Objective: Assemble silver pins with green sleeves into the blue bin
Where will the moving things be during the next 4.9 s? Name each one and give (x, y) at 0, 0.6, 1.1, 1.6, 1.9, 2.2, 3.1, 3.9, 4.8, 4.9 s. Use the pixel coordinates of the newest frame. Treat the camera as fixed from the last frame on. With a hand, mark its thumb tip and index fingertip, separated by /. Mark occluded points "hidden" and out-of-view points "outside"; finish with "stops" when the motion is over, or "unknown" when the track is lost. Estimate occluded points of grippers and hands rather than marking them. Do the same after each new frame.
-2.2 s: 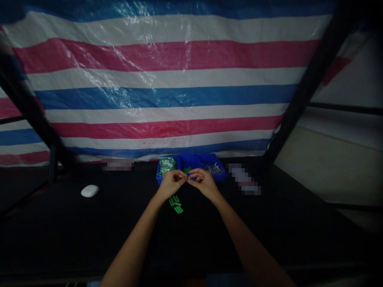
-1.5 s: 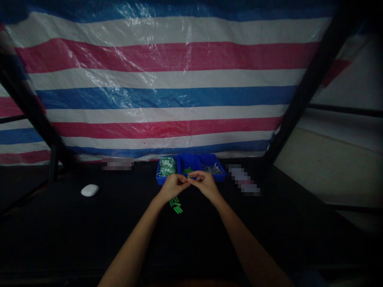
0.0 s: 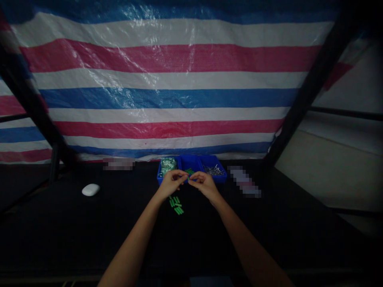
green sleeve: (170, 197) (170, 197) (170, 197) (170, 197) (170, 197) (170, 197) (169, 194) (186, 175) stops
left hand: (188, 177)/(189, 177) (194, 183)/(190, 179) (192, 182)/(188, 178) (188, 177)/(186, 174) (187, 176)/(185, 173) (183, 171)/(180, 168) (175, 166)/(173, 164) (184, 174)/(186, 173) (187, 175)/(186, 179) (188, 176)/(186, 180)
right hand: (189, 181)/(190, 179) (194, 175)/(193, 173) (193, 176)/(193, 172) (192, 177)/(192, 173) (191, 178)/(190, 176) (196, 174)/(194, 171) (169, 198)/(168, 193) (185, 180)/(185, 178) stops

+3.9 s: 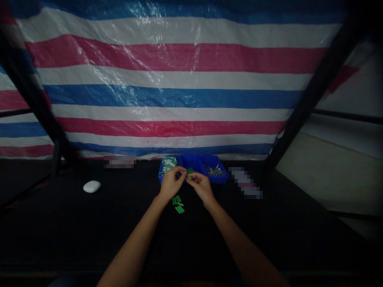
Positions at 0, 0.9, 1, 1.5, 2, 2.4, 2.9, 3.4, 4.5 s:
left hand: (186, 173)/(188, 172) (189, 175)/(187, 178) (189, 175)/(188, 179) (189, 176)/(188, 176) (190, 177)/(188, 177) (189, 176)/(190, 179) (188, 172)/(191, 179) (189, 173)/(191, 177) (185, 169)/(184, 173)

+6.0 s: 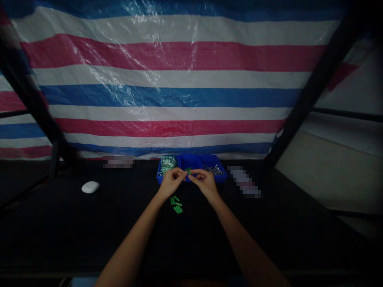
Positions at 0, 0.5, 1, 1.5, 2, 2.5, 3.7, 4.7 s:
left hand: (188, 173)/(187, 178) (188, 175)/(188, 178) (192, 179)/(192, 181) (190, 178)/(192, 181) (188, 176)/(189, 177) (190, 176)/(188, 179) (185, 185)/(185, 185) (175, 198)/(180, 198)
right hand: (190, 176)/(189, 172) (189, 177)/(187, 172) (189, 177)/(188, 173) (190, 177)/(188, 174) (189, 179)/(189, 176) (189, 179)/(188, 177) (194, 174)/(194, 170) (198, 172)/(197, 171)

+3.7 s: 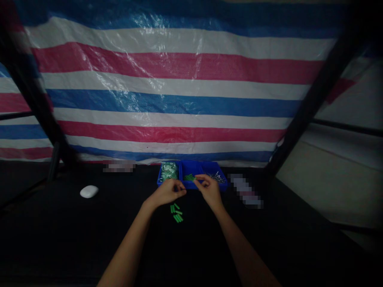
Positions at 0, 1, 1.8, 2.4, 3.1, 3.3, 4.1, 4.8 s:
green sleeve: (177, 206) (179, 206) (179, 205) (180, 204) (189, 184) stops
left hand: (186, 193)/(186, 192) (176, 205)/(181, 205) (176, 206)/(179, 205) (177, 206)/(180, 206) (191, 185)/(191, 185) (191, 186)/(191, 185) (190, 183)/(189, 181) (192, 189)/(189, 183)
right hand: (196, 181)/(195, 177) (200, 179)/(198, 178) (199, 199)/(197, 198) (200, 180)/(198, 179) (192, 184)/(189, 183) (191, 185)/(189, 183) (187, 187)/(191, 185) (190, 184)/(189, 182)

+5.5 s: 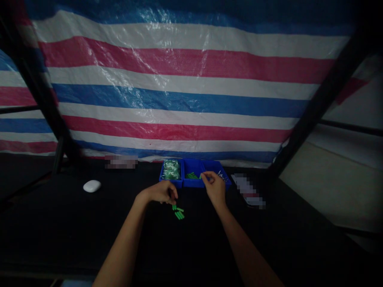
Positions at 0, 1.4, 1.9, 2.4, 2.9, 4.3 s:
green sleeve: (175, 206) (190, 190) (189, 194) (193, 186) (194, 182) (191, 181)
left hand: (176, 205)/(179, 201) (190, 189)/(190, 188) (187, 195)/(187, 193) (196, 192)/(194, 196) (194, 183)/(195, 190) (191, 180)/(191, 183)
right hand: (203, 175)/(203, 175) (195, 183)/(193, 183) (192, 194)/(190, 194) (195, 185)/(193, 184) (196, 183)/(195, 182) (190, 184)/(193, 180)

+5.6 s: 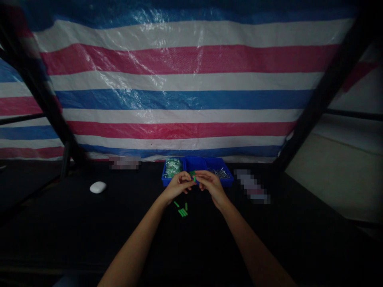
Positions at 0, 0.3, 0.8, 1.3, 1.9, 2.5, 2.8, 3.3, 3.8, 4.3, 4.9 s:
green sleeve: (194, 179) (194, 178) (205, 172) hidden hidden hidden hidden hidden hidden hidden hidden
green sleeve: (186, 206) (186, 206) (186, 207) (189, 206) (190, 205) (190, 180) (192, 179) stops
left hand: (196, 183)/(192, 182) (195, 183)/(193, 182) (189, 207)/(187, 198) (191, 206)/(189, 203) (193, 209)/(192, 202) (190, 178)/(190, 177) (191, 179)/(193, 178) (193, 180)/(194, 179) (192, 178)/(192, 180) (195, 182)/(193, 180) (194, 181)/(191, 178)
right hand: (197, 178)/(195, 174) (197, 179)/(196, 174) (205, 173)/(207, 173) (205, 174)/(206, 174) (198, 178)/(198, 178) (192, 183)/(188, 184) (193, 182)/(190, 182) (193, 184)/(190, 185) (192, 184)/(191, 182) (197, 178)/(194, 174) (196, 179)/(194, 178)

